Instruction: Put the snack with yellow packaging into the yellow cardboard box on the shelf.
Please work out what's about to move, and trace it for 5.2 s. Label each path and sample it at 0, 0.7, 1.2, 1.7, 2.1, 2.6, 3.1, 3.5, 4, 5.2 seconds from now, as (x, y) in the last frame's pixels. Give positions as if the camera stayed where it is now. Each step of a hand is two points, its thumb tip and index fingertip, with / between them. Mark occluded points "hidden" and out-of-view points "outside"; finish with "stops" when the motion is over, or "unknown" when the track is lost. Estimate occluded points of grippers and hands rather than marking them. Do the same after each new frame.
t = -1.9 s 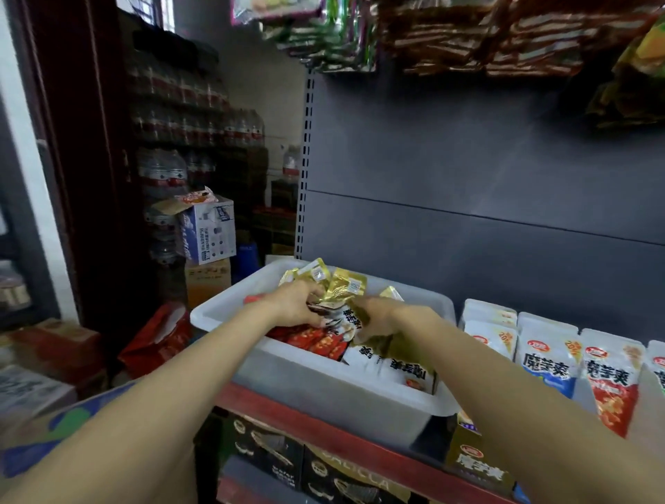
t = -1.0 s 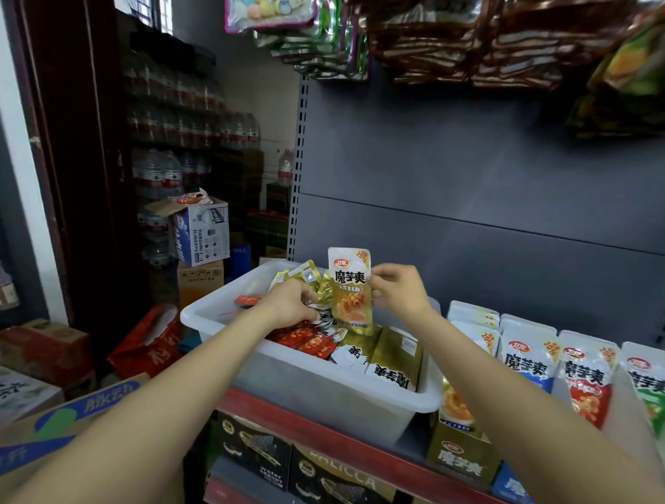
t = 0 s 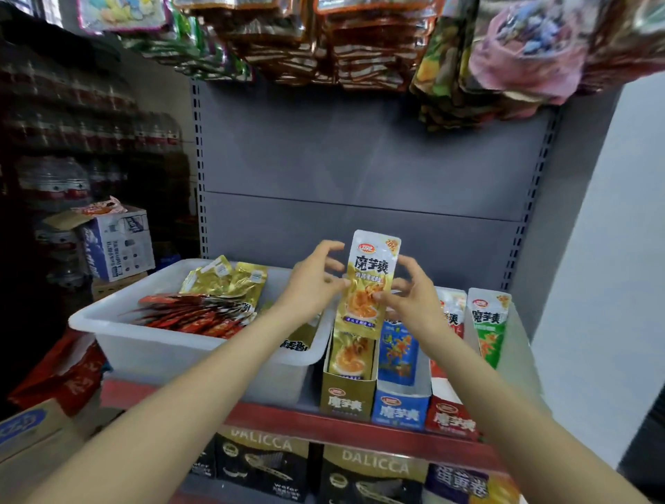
yellow snack packet: (368, 281) (353, 336) (352, 351) (352, 351) (352, 351) (352, 351) (352, 351) (352, 351) hidden hidden
yellow snack packet: hidden hidden (287, 326) (291, 329) (268, 290) (273, 263) (350, 274) (359, 298) (353, 333) (350, 353)
left hand: (351, 277)/(344, 243) (341, 303)/(345, 290) (262, 283)/(269, 277) (246, 311)/(245, 290) (252, 265)/(256, 283) (269, 247)/(273, 254) (332, 267)/(332, 242) (344, 284)/(344, 276) (343, 301)/(349, 282) (240, 283)/(235, 265)
right hand: (373, 292)/(382, 260) (366, 301)/(365, 292) (299, 286)/(294, 273) (293, 323)/(282, 319) (290, 281)/(293, 281) (290, 292)/(288, 243) (349, 281)/(346, 275) (358, 306)/(359, 292) (367, 311)/(370, 285) (255, 277)/(255, 277)

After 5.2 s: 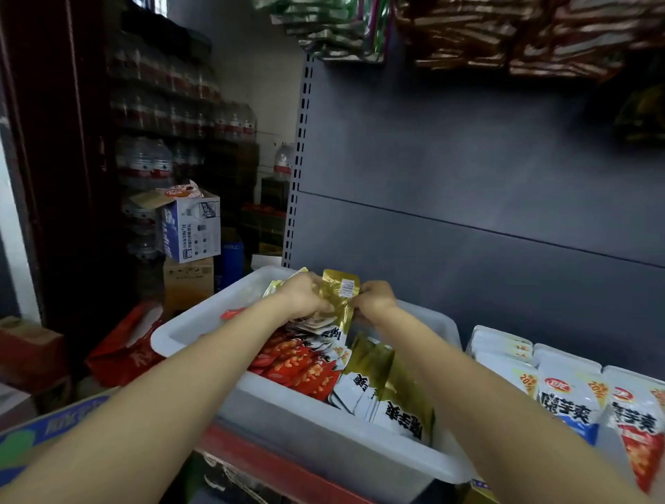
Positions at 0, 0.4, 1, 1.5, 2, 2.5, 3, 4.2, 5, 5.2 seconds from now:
yellow snack packet: (338, 301) (357, 297) (456, 344) (549, 375) (519, 411) (507, 429) (504, 461) stops
yellow snack packet: (303, 294) (303, 294) (303, 294) (303, 294) (303, 294) (303, 294) (303, 294) (362, 294) (549, 379) (535, 381)
left hand: (332, 309)/(326, 284) (321, 269)/(334, 274) (445, 354)/(445, 280) (535, 415)/(549, 328) (503, 393)/(498, 331) (491, 400)/(489, 352) (379, 322)/(388, 315) (322, 259)/(335, 275) (524, 383)/(511, 325) (523, 384)/(510, 355)
right hand: (346, 301)/(348, 302) (377, 285)/(365, 284) (454, 379)/(471, 295) (539, 414)/(559, 319) (549, 379)/(572, 331) (527, 395)/(534, 360) (429, 336)/(423, 312) (422, 292)/(422, 305) (579, 360)/(570, 344) (561, 365)/(547, 347)

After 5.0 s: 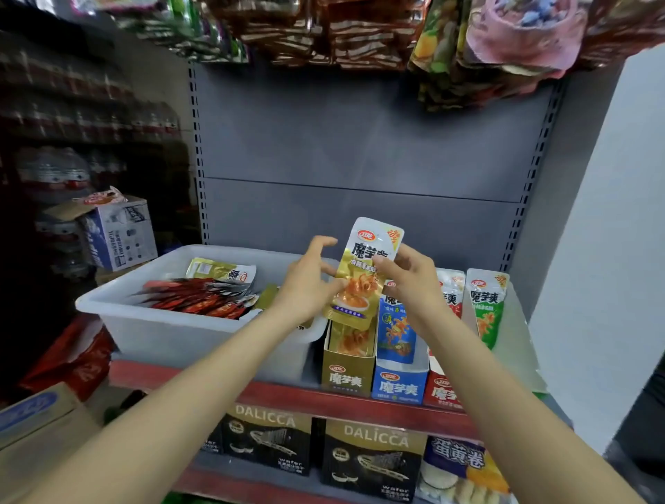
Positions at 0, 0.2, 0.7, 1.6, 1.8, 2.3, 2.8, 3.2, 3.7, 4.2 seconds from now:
yellow snack packet: (365, 272) (360, 277) (353, 318) (350, 331) stops
yellow snack packet: hidden hidden hidden (293, 312) (293, 312) (291, 315) (285, 305) (259, 261) (321, 232) (356, 280)
left hand: (349, 278)/(341, 244) (352, 280)/(345, 264) (347, 290)/(342, 273) (274, 270)/(281, 263) (241, 283)/(237, 272) (245, 304)/(239, 299) (242, 290)/(240, 292) (242, 249)/(241, 250) (312, 224)/(313, 227) (335, 253)/(331, 252)
right hand: (376, 255)/(370, 246) (371, 262)/(363, 254) (360, 296)/(359, 275) (306, 267)/(300, 255) (271, 286)/(270, 267) (299, 301)/(289, 302) (292, 275)/(287, 281) (291, 253)/(291, 260) (350, 255)/(340, 232) (361, 284)/(356, 280)

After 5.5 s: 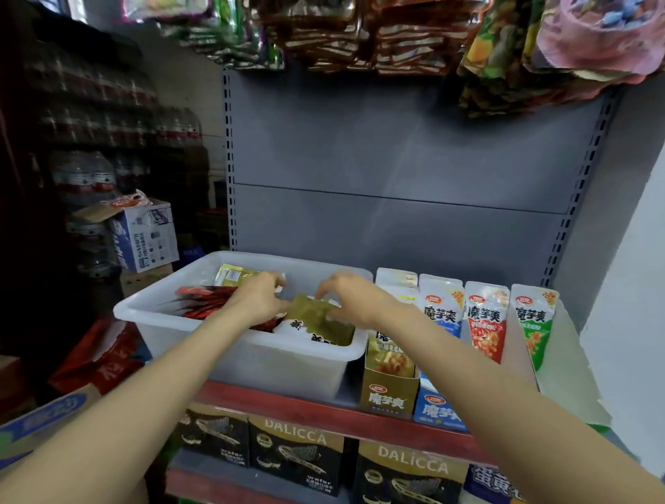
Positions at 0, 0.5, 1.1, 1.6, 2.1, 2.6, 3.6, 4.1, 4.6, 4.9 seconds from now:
yellow snack packet: (325, 324) (321, 325) (318, 269) (373, 261) (409, 304) (396, 338) (391, 349) stops
yellow snack packet: hidden hidden (327, 318) (327, 318) hidden hidden (321, 326) (306, 300) (306, 263) (362, 250)
left hand: (293, 303)/(284, 283) (274, 320)/(266, 304) (291, 275)/(307, 267) (343, 240)/(360, 259) (388, 297)/(383, 288) (378, 307)/(385, 292) (265, 312)/(268, 298) (268, 294)/(270, 290) (279, 252)/(289, 251) (338, 236)/(347, 240)
right hand: (326, 310)/(315, 290) (316, 325)/(310, 305) (323, 264)/(332, 268) (388, 270)/(373, 248) (414, 299)/(408, 287) (396, 316)/(398, 299) (326, 337)/(310, 320) (315, 292)/(316, 289) (306, 269)/(314, 224) (370, 256)/(369, 242)

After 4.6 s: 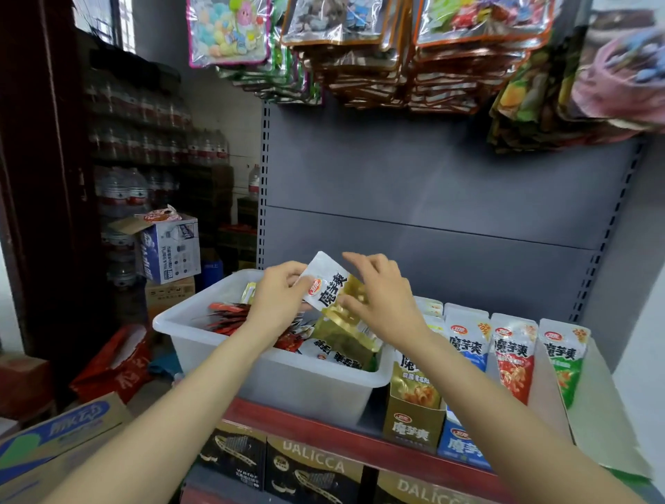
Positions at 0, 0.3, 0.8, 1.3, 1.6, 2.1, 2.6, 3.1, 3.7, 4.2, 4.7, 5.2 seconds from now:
yellow snack packet: (338, 288) (393, 279) (437, 328) (426, 351) (420, 374) (419, 381) (419, 381) (419, 381) (419, 381) (419, 381) hidden hidden
yellow snack packet: (345, 339) (345, 339) (345, 339) (345, 339) (345, 339) (345, 339) (360, 341) (362, 307) (421, 302) (428, 329) (426, 357) (419, 363)
left hand: (310, 276)/(320, 275) (370, 264)/(378, 268) (421, 302)/(419, 297) (418, 325)/(416, 315) (400, 338)/(407, 333) (348, 359)/(327, 357) (346, 361)/(335, 351) (341, 289)/(338, 287) (383, 279)/(402, 287) (406, 316)/(405, 322) (408, 343)/(409, 341) (389, 332)/(395, 326)
right hand: (336, 294)/(344, 250) (399, 284)/(397, 271) (426, 328)/(431, 336) (432, 333)/(441, 313) (432, 351)/(432, 329) (385, 333)/(383, 314) (380, 340)/(385, 329) (380, 333)/(377, 290) (427, 312)/(414, 301) (439, 333)/(437, 325) (443, 339)/(459, 292) (432, 334)/(428, 316)

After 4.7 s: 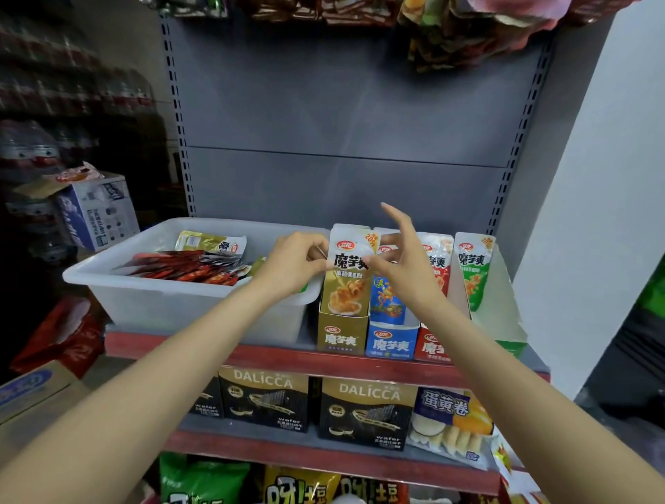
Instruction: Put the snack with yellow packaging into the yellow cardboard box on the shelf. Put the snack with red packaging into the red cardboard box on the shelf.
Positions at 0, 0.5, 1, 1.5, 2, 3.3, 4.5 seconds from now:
red snack packet: hidden hidden hidden (199, 259) (213, 227) (452, 230) (435, 277)
left hand: (333, 263)/(333, 261) (315, 255)/(321, 249) (196, 252)/(194, 239) (184, 261)/(180, 245) (191, 228)/(178, 202) (436, 222)/(433, 181) (413, 223)/(420, 213)
right hand: (363, 255)/(375, 210) (354, 252)/(351, 237) (240, 247)/(233, 227) (229, 257)/(222, 260) (231, 212)/(224, 218) (456, 227)/(449, 221) (430, 238)/(425, 223)

